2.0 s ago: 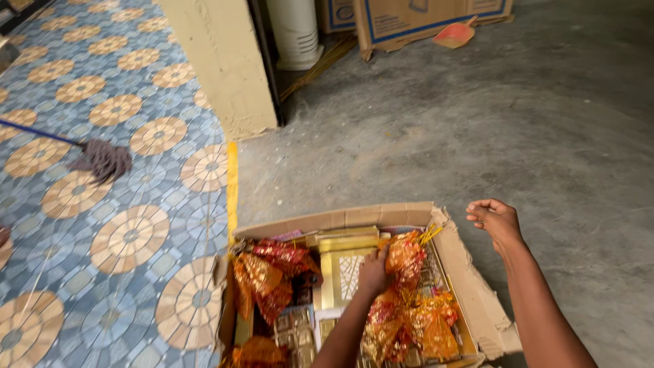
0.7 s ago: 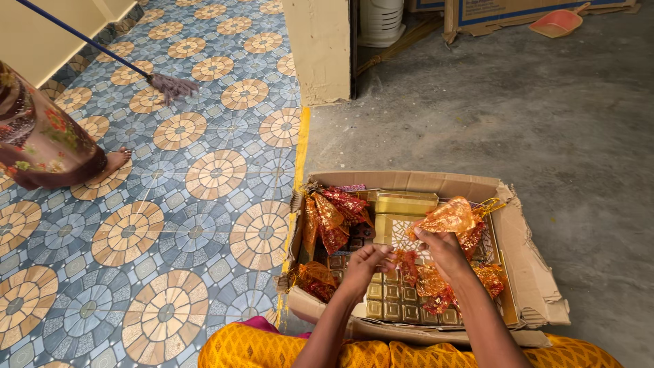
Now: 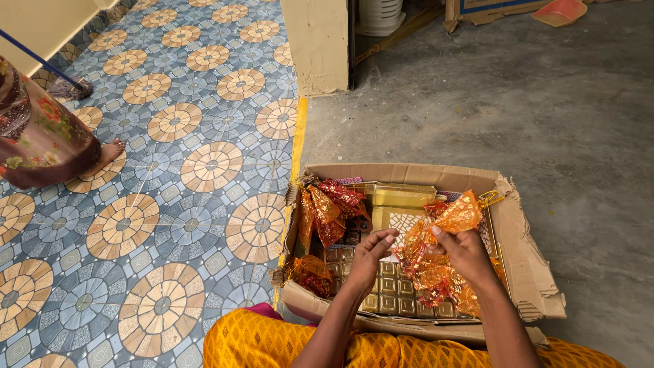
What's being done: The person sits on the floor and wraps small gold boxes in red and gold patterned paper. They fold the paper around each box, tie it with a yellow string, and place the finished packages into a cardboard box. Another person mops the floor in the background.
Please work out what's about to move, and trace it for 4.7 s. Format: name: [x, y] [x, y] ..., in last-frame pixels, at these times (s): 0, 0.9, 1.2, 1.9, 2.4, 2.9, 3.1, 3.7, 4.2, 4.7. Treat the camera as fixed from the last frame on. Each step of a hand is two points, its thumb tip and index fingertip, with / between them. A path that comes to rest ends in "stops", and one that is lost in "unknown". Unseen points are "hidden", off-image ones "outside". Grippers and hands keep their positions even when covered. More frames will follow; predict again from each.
orange and gold drawstring pouch: [460, 214] [461, 220] [465, 224] [328, 212] [331, 232] [342, 230] [348, 229] [362, 229] hidden hidden
left hand: [391, 241]/[395, 234] [388, 243]/[386, 248] [379, 235]/[379, 246] [365, 240]/[340, 221] [374, 239]/[354, 217] [392, 252]/[376, 218] [394, 251]/[382, 222] [396, 255]/[392, 230] [377, 244]/[371, 225] [387, 251]/[383, 247]
right hand: [435, 230]/[429, 232] [439, 231]/[437, 236] [438, 231]/[438, 238] [404, 242]/[407, 234] [430, 246]/[425, 237] [432, 255]/[424, 250] [432, 257]/[426, 255] [428, 261]/[428, 263] [426, 261]/[427, 263] [426, 233]/[422, 232]

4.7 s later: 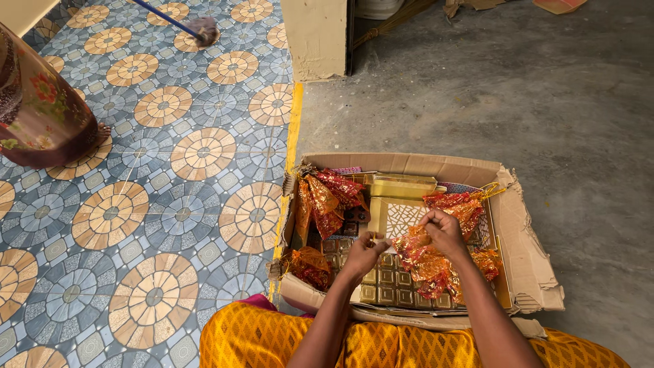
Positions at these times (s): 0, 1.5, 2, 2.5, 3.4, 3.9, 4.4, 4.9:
orange and gold drawstring pouch: hidden [341, 232] [345, 226] [369, 265] [380, 265] [350, 242] [359, 255] [369, 268]
red and gold drawstring pouch: [412, 252] [417, 244] [411, 248] [418, 265] [420, 259] [420, 264] [422, 259] [417, 258]
left hand: [387, 245]/[383, 240] [399, 253]/[368, 211] [398, 249]/[393, 243] [368, 229]/[364, 237] [383, 237]/[380, 220] [398, 257]/[391, 225] [383, 253]/[384, 231] [379, 251]/[381, 233]
right hand: [426, 226]/[423, 225] [413, 237]/[415, 237] [408, 239]/[408, 241] [411, 249]/[415, 254] [419, 248]/[415, 238] [413, 250]/[412, 240] [418, 242]/[419, 236] [413, 248]/[412, 241]

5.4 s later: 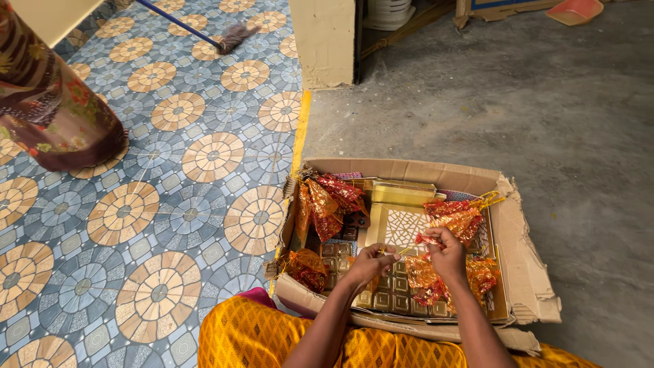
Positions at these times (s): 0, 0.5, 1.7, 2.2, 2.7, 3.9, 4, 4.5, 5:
orange and gold drawstring pouch: [373, 283] [384, 263] [332, 248] [335, 249] [344, 262] [372, 287] [370, 289] [372, 279] [348, 265]
red and gold drawstring pouch: [425, 248] [423, 295] hidden hidden hidden hidden hidden hidden hidden
orange and gold drawstring pouch: [420, 271] [418, 271] [374, 219] [373, 223] [411, 267] [416, 269] [419, 268] stops
left hand: [397, 257]/[394, 253] [367, 236]/[371, 222] [369, 242]/[355, 218] [374, 248]/[364, 222] [391, 246]/[381, 238] [395, 263]/[388, 260] [392, 262]/[384, 265] [375, 244]/[372, 231] [391, 255]/[389, 241]
right hand: [429, 244]/[426, 233] [418, 278]/[416, 261] [390, 218]/[396, 228] [388, 216]/[391, 219] [383, 239]/[385, 244] [406, 245]/[406, 251] [412, 240]/[412, 246] [417, 234]/[409, 239] [419, 228]/[405, 238]

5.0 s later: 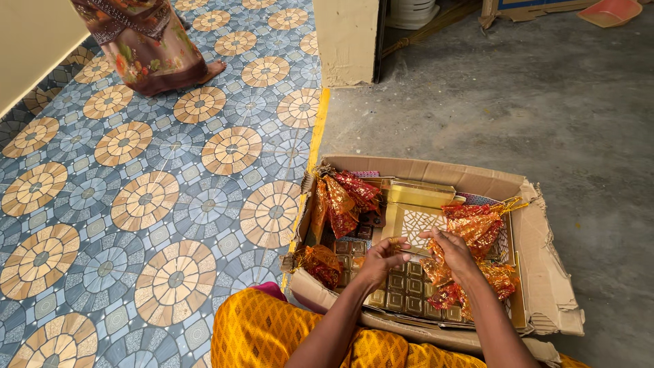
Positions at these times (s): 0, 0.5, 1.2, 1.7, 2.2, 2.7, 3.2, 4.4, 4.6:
orange and gold drawstring pouch: [361, 263] hidden hidden hidden hidden [383, 261] [355, 204] [383, 173] [383, 174]
orange and gold drawstring pouch: [436, 266] [431, 267] [429, 273] [434, 276] [434, 279] [440, 278] stops
left hand: [405, 255]/[404, 241] [404, 256]/[403, 256] [399, 246]/[397, 243] [398, 246]/[397, 238] [403, 243]/[404, 243] [394, 219]/[395, 224] [390, 214]/[383, 208] [415, 196]/[407, 187] [415, 199]/[408, 192]
right hand: [435, 229]/[420, 238] [419, 242]/[411, 249] [411, 255]/[407, 260] [408, 256]/[406, 258] [407, 257]/[407, 259] [420, 228]/[429, 214] [425, 211]/[446, 192] [444, 190]/[468, 170] [445, 192]/[468, 173]

